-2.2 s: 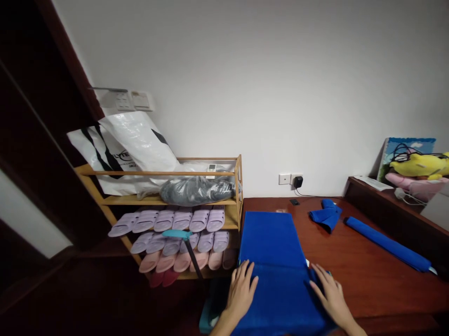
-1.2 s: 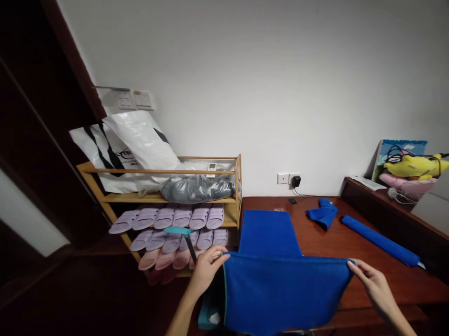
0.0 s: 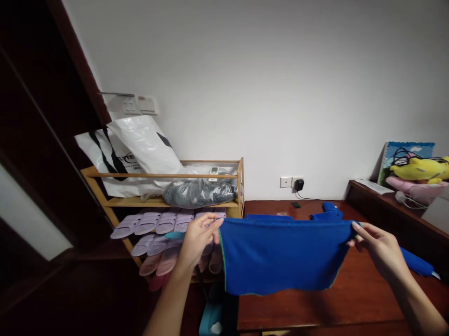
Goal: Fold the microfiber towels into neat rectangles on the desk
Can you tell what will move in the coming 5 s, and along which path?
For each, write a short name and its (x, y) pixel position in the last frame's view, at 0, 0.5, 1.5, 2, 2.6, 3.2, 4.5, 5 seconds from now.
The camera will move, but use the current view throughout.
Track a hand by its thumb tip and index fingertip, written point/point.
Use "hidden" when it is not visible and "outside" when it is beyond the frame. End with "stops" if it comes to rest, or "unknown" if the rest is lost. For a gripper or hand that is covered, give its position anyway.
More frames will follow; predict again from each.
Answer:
blue towel with green trim: (282, 258) (277, 250) (278, 266) (277, 265) (283, 270) (282, 269) (274, 223) (274, 223)
blue microfiber towel: (269, 217) (269, 217) (269, 217) (269, 217) (269, 217) (274, 227) hidden hidden
left hand: (225, 219)/(221, 219) (243, 209)/(240, 212) (261, 258)/(260, 244) (260, 241)/(255, 230) (268, 269)/(262, 253) (265, 293)/(266, 274) (265, 243)/(264, 233) (265, 244)/(264, 232)
right hand: (352, 225)/(351, 231) (309, 213)/(313, 218) (298, 258)/(297, 244) (284, 243)/(286, 233) (292, 268)/(295, 252) (281, 297)/(282, 277) (278, 245)/(282, 234) (319, 232)/(322, 231)

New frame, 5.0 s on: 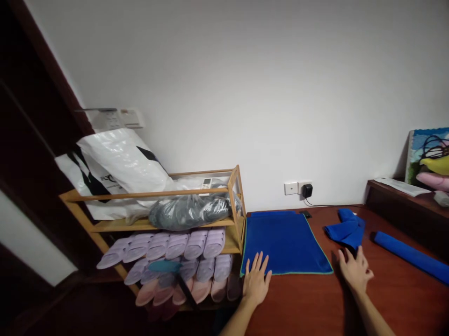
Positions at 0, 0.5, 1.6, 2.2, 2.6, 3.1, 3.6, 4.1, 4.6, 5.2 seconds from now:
blue microfiber towel with white tag: (347, 230) (348, 251) (376, 323) (309, 335) outside outside outside outside outside outside
left hand: (270, 271)/(268, 255) (269, 269)/(268, 254) (296, 335)/(299, 317) outside/(320, 333) outside outside outside outside outside/(233, 317) outside/(273, 333)
right hand: (339, 251)/(343, 248) (348, 287)/(349, 281) (360, 318)/(367, 313) (327, 335)/outside outside (310, 331)/(305, 299) outside/(328, 309) unknown

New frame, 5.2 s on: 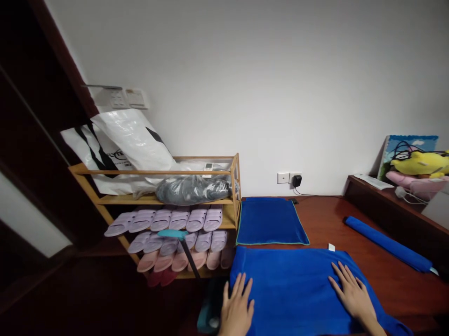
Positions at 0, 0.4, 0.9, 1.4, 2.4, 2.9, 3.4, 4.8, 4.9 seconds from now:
blue microfiber towel with white tag: (296, 290) (295, 291) (298, 290) (305, 290) (309, 294) (308, 293) (306, 288) (308, 270) (308, 270)
left hand: (255, 303)/(259, 280) (227, 305)/(233, 288) (224, 295)/(224, 276) (224, 280)/(224, 267) (250, 282)/(250, 269) (238, 262)/(236, 261) (233, 252)/(228, 251) (247, 294)/(247, 271) (248, 295)/(248, 272)
right hand: (330, 283)/(333, 265) (332, 282)/(334, 264) (338, 282)/(339, 264) (350, 285)/(348, 267) (365, 277)/(363, 273) (365, 264)/(365, 264) (373, 253)/(377, 255) (360, 286)/(355, 265) (361, 288)/(357, 264)

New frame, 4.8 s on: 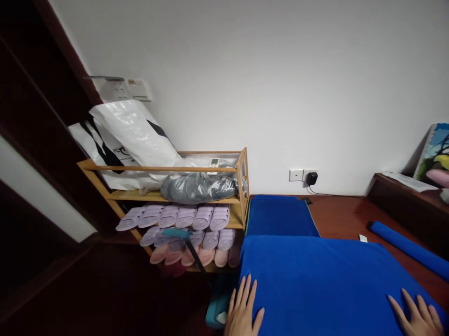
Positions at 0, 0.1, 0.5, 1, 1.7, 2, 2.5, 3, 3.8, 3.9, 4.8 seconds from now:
blue microfiber towel with white tag: (326, 285) (327, 286) (329, 293) (329, 293) (329, 293) (321, 291) (317, 297) (347, 288) (304, 269) (306, 268) outside
left hand: (255, 308)/(255, 282) (256, 308)/(256, 282) (260, 309)/(262, 282) (275, 310)/(272, 281) (281, 274)/(282, 267) (314, 237)/(310, 233) (314, 221)/(309, 222) (276, 213)/(271, 201) (241, 219)/(247, 218) (242, 217)/(248, 217) (208, 253)/(199, 269)
right hand: (392, 310)/(386, 283) (396, 314)/(388, 283) (390, 311)/(392, 284) (361, 304)/(363, 282) outside outside outside outside (403, 258)/(384, 242) (400, 254)/(384, 242) outside

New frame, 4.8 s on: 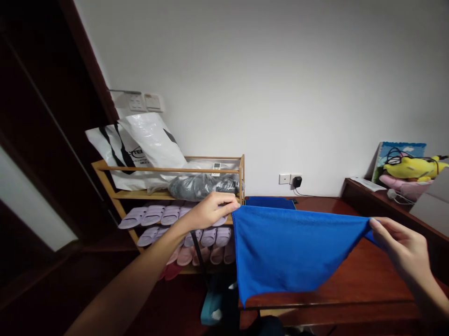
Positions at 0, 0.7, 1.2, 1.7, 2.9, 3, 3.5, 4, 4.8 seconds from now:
blue towel with green trim: (270, 203) (270, 203) (270, 203) (270, 203) (276, 227) (275, 228) (313, 256) stops
blue microfiber towel with white tag: (291, 252) (279, 263) (274, 256) (276, 257) (278, 276) (277, 276) (277, 278) (278, 277) (284, 260)
left hand: (240, 204)/(233, 216) (250, 211)/(248, 220) (253, 213)/(252, 213) (269, 246)/(267, 233) (256, 254)/(259, 248) (255, 246)/(257, 237) (257, 254)/(257, 241) unknown
right hand: (370, 225)/(366, 222) (311, 219)/(308, 222) (298, 218)/(297, 219) (284, 240)/(286, 229) (301, 250)/(298, 244) (300, 245)/(299, 239) (299, 253)/(299, 245) (305, 248)/(309, 251) (324, 219)/(321, 217)

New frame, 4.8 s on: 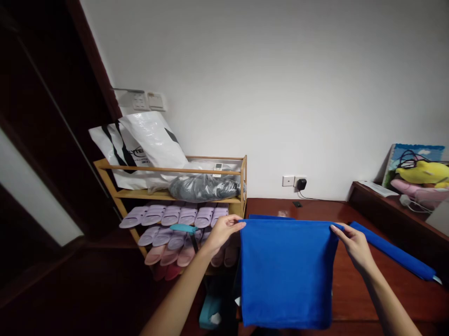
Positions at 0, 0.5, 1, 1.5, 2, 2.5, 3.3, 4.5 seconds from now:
blue towel with green trim: (319, 270) (319, 270) (319, 270) (319, 270) (319, 270) (319, 270) (313, 255) (306, 233)
blue microfiber towel with white tag: (287, 273) (286, 257) (281, 254) (278, 252) (277, 258) (275, 257) (279, 264) (278, 237)
left hand: (247, 224)/(245, 224) (248, 214)/(247, 214) (254, 206)/(251, 208) (257, 212)/(253, 206) (262, 247)/(261, 236) (266, 238)/(264, 228) (268, 270)/(267, 251) (270, 264)/(267, 246)
right hand: (332, 229)/(328, 226) (331, 222)/(326, 218) (313, 213)/(314, 214) (297, 215)/(298, 213) (288, 247)/(291, 236) (277, 240)/(280, 230) (282, 272)/(283, 252) (282, 265)/(284, 249)

